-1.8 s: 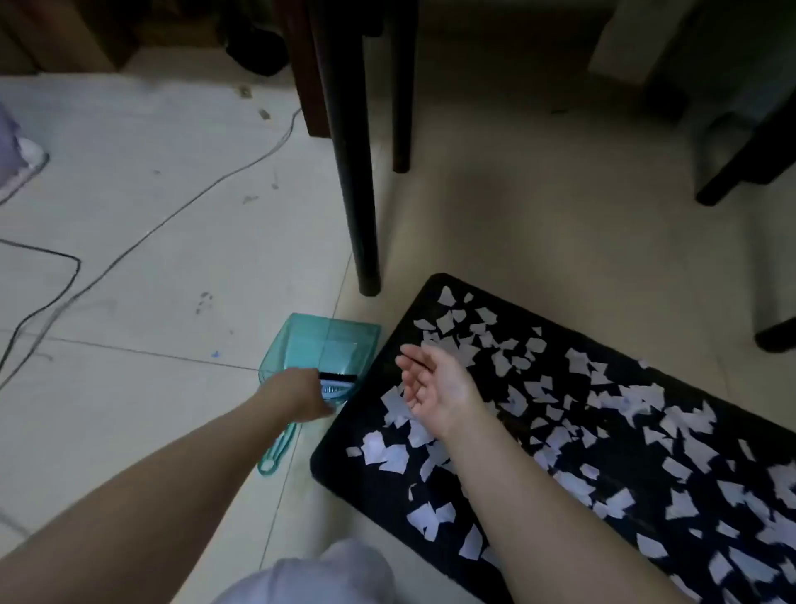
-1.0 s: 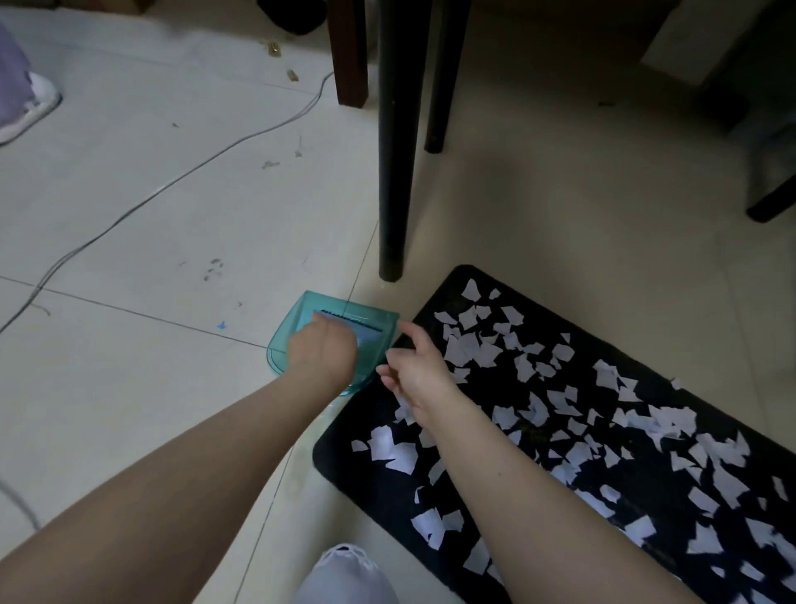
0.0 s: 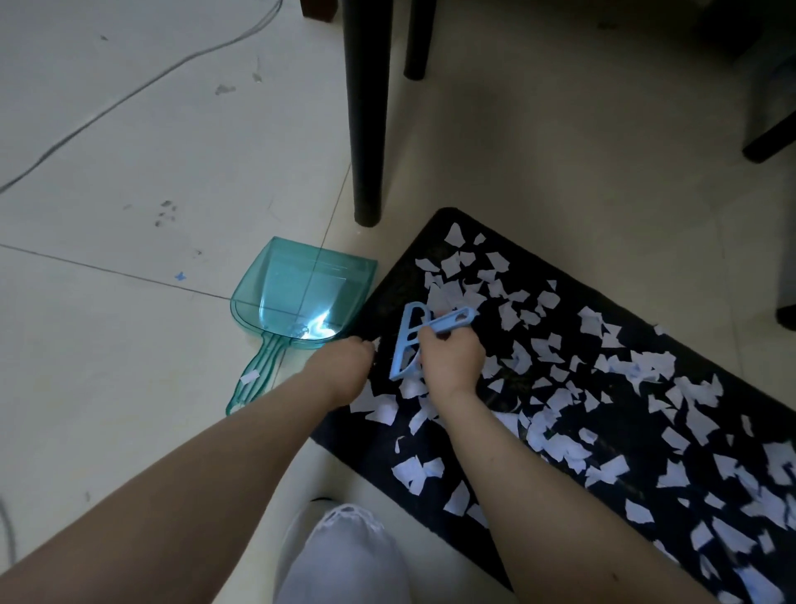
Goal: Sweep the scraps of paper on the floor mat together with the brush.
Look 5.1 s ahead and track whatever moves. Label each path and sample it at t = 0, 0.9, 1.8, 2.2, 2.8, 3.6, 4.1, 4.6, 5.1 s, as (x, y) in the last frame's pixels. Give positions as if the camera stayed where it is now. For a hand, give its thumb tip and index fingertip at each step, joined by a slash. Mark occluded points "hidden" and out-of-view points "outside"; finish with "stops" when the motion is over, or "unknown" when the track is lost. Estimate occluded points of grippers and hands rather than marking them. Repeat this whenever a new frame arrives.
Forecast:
small blue hand brush: (423, 334) (381, 368) (439, 357) (400, 340) (419, 353) (407, 433) (417, 445) (471, 431) (523, 440)
white paper scraps: (566, 392) (554, 393) (564, 387) (564, 385) (563, 387) (572, 412) (574, 413) (578, 416) (582, 411)
left hand: (350, 366)/(361, 354) (320, 381)/(324, 366) (354, 391)/(361, 373) (367, 375)/(372, 364) (366, 374)/(370, 359) (361, 411)/(370, 402) (364, 412)/(371, 396) (371, 412)/(375, 386) (379, 413)/(384, 382)
right hand: (427, 325)/(427, 329) (384, 370)/(380, 369) (449, 342)/(443, 349) (401, 335)/(396, 333) (427, 344)/(420, 342) (412, 427)/(407, 423) (426, 439)/(415, 436) (485, 430)/(475, 419) (540, 442)/(527, 431)

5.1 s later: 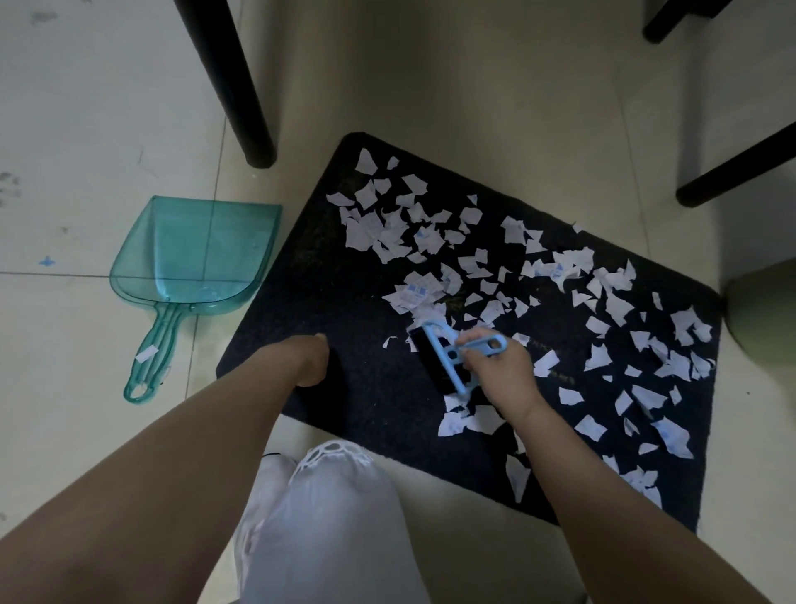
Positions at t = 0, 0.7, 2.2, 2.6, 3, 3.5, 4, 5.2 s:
small blue hand brush: (453, 355) (457, 312) (373, 303) (425, 289) (351, 230) (368, 202) (394, 196) (429, 190)
white paper scraps: (512, 318) (523, 308) (495, 313) (495, 293) (483, 288) (477, 274) (475, 264) (478, 261)
left hand: (311, 361)/(313, 330) (347, 353)/(353, 326) (330, 357)/(327, 352) (335, 335)/(329, 344) (336, 299)/(324, 276) (334, 280)/(325, 255) (322, 251)/(324, 249) (338, 252)/(332, 239)
right hand: (470, 353)/(455, 346) (470, 310)/(463, 298) (383, 290)/(375, 291) (444, 280)/(436, 280) (359, 219)/(349, 220) (383, 194)/(376, 192) (420, 182)/(407, 193) (460, 170)/(447, 179)

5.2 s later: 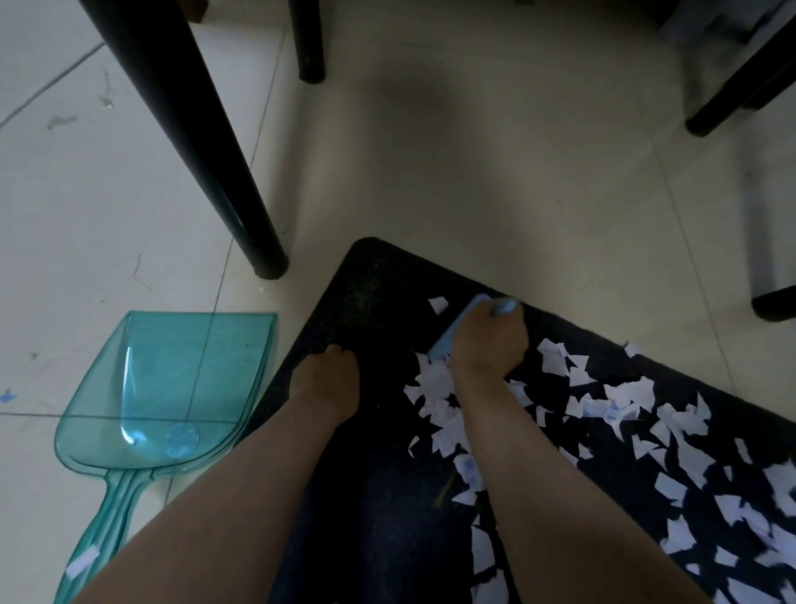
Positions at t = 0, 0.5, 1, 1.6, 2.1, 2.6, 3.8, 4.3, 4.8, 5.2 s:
small blue hand brush: (464, 320) (445, 307) (482, 320) (505, 347) (528, 371) (452, 365) (473, 431) (425, 379) (450, 347) (466, 363)
white paper scraps: (529, 417) (530, 420) (528, 436) (516, 440) (510, 436) (536, 439) (555, 458) (552, 454) (555, 454) (546, 445)
left hand: (351, 386)/(344, 365) (374, 401)/(376, 363) (382, 400)/(386, 367) (379, 393)/(382, 367) (375, 393)/(380, 372) (373, 401)/(380, 372) (365, 433)/(368, 414) (367, 424)/(367, 415) (369, 418)/(366, 419) (371, 412)/(367, 412)
right hand: (503, 300)/(486, 308) (466, 295)/(451, 305) (514, 309)/(500, 313) (535, 347)/(536, 347) (558, 378)/(550, 372) (470, 350)/(458, 355) (485, 416)/(483, 421) (437, 366)/(429, 372) (467, 339)/(460, 342) (505, 335)/(488, 345)

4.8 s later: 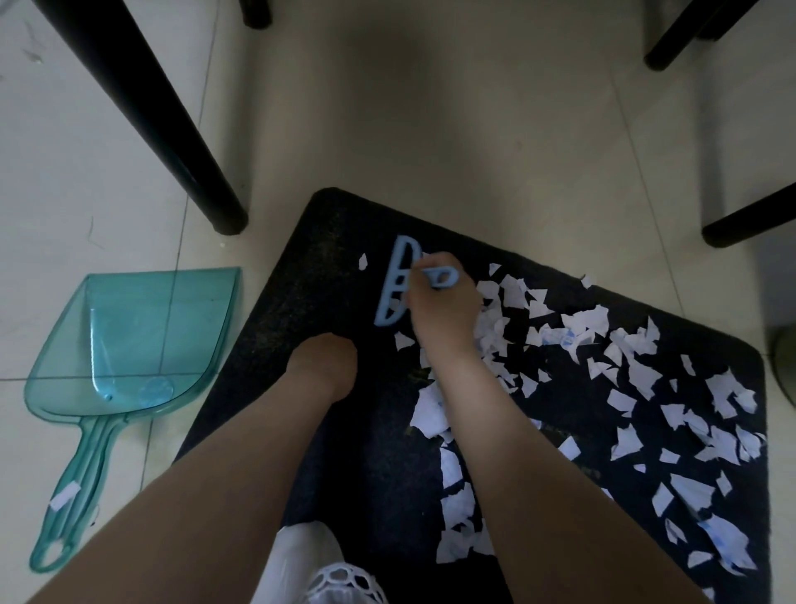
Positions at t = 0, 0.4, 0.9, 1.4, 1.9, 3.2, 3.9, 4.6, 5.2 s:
small blue hand brush: (404, 279) (425, 297) (416, 306) (412, 321) (410, 267) (446, 247) (512, 255) (505, 256) (514, 349)
white paper scraps: (504, 367) (500, 364) (504, 368) (504, 369) (510, 368) (487, 388) (496, 392) (494, 394) (507, 404)
left hand: (337, 358)/(336, 361) (339, 353)/(336, 355) (337, 355)/(337, 355) (336, 356)/(337, 358) (368, 355)/(370, 343) (380, 356)/(388, 332) (376, 349)/(378, 347) (391, 355)/(394, 341) (395, 357)/(398, 338)
right hand: (420, 270)/(413, 272) (459, 267)/(444, 278) (437, 287)/(424, 299) (427, 306)/(419, 320) (424, 261)/(415, 260) (456, 258)/(446, 243) (518, 264)/(510, 249) (509, 264)/(502, 250) (519, 355)/(503, 336)

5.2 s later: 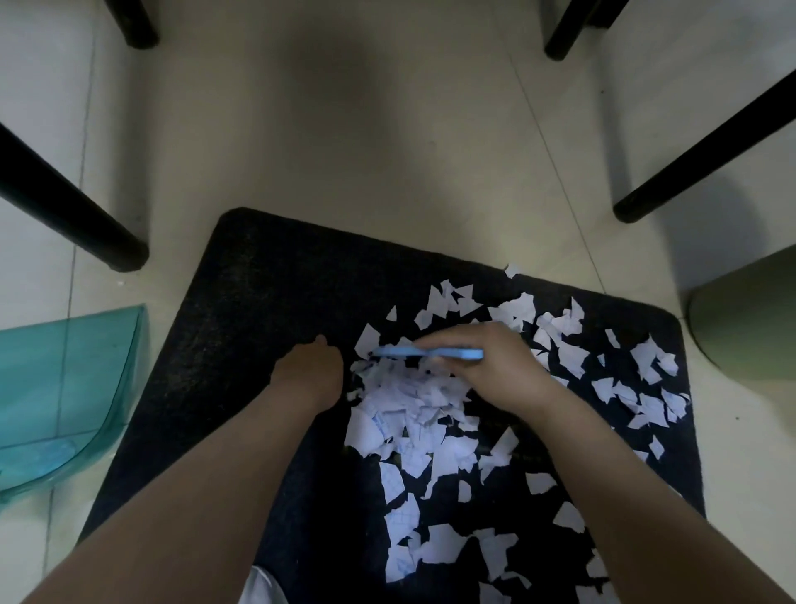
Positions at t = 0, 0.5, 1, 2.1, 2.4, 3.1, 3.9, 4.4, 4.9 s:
small blue hand brush: (428, 354) (450, 287) (465, 271) (403, 293) (378, 329) (525, 282) (535, 264) (550, 271) (555, 271)
white paper scraps: (425, 411) (428, 400) (425, 404) (423, 405) (419, 413) (439, 404) (468, 395) stops
left hand: (325, 376)/(329, 355) (333, 365)/(335, 341) (333, 365)/(339, 340) (327, 367)/(334, 336) (324, 365)/(333, 333) (388, 326)/(389, 314) (422, 335)/(421, 318) (426, 328)/(426, 316) (427, 328)/(424, 315)
right hand: (433, 359)/(415, 342) (455, 294)/(446, 279) (467, 279)/(458, 267) (401, 297)/(391, 288) (382, 332)/(371, 323) (525, 286)/(520, 274) (546, 273)/(531, 265) (558, 276)/(547, 267) (565, 279)/(549, 267)

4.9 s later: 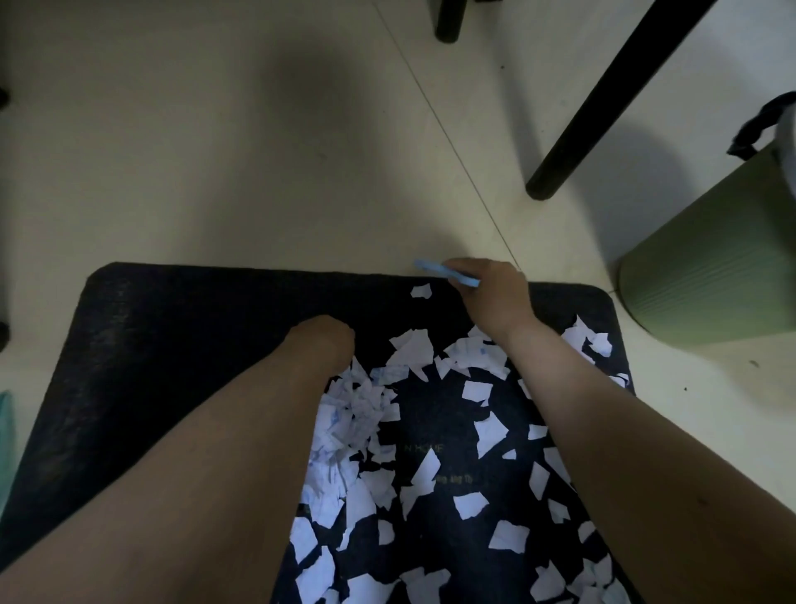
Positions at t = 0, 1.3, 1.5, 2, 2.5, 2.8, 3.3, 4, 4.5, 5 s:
small blue hand brush: (446, 273) (519, 288) (498, 316) (481, 332) (470, 334) (421, 388) (411, 400) (429, 287) (403, 333) (295, 323)
white paper scraps: (369, 430) (391, 431) (397, 429) (394, 434) (390, 437) (382, 451) (363, 456) (375, 446) (367, 446) (330, 450)
left hand: (334, 354)/(337, 339) (378, 343)/(391, 352) (395, 345)/(406, 359) (385, 352)/(385, 353) (374, 352)/(386, 336) (369, 354)/(387, 330) (346, 364)/(355, 346) (359, 363)/(357, 345) (344, 350)/(353, 360) (262, 362)/(261, 328)
right hand: (457, 279)/(441, 269) (526, 293)/(518, 279) (502, 321)/(491, 311) (487, 336)/(477, 324) (480, 342)/(472, 325) (428, 396)/(414, 381) (416, 408)/(405, 392) (434, 288)/(448, 284) (412, 330)/(401, 325) (306, 323)/(293, 314)

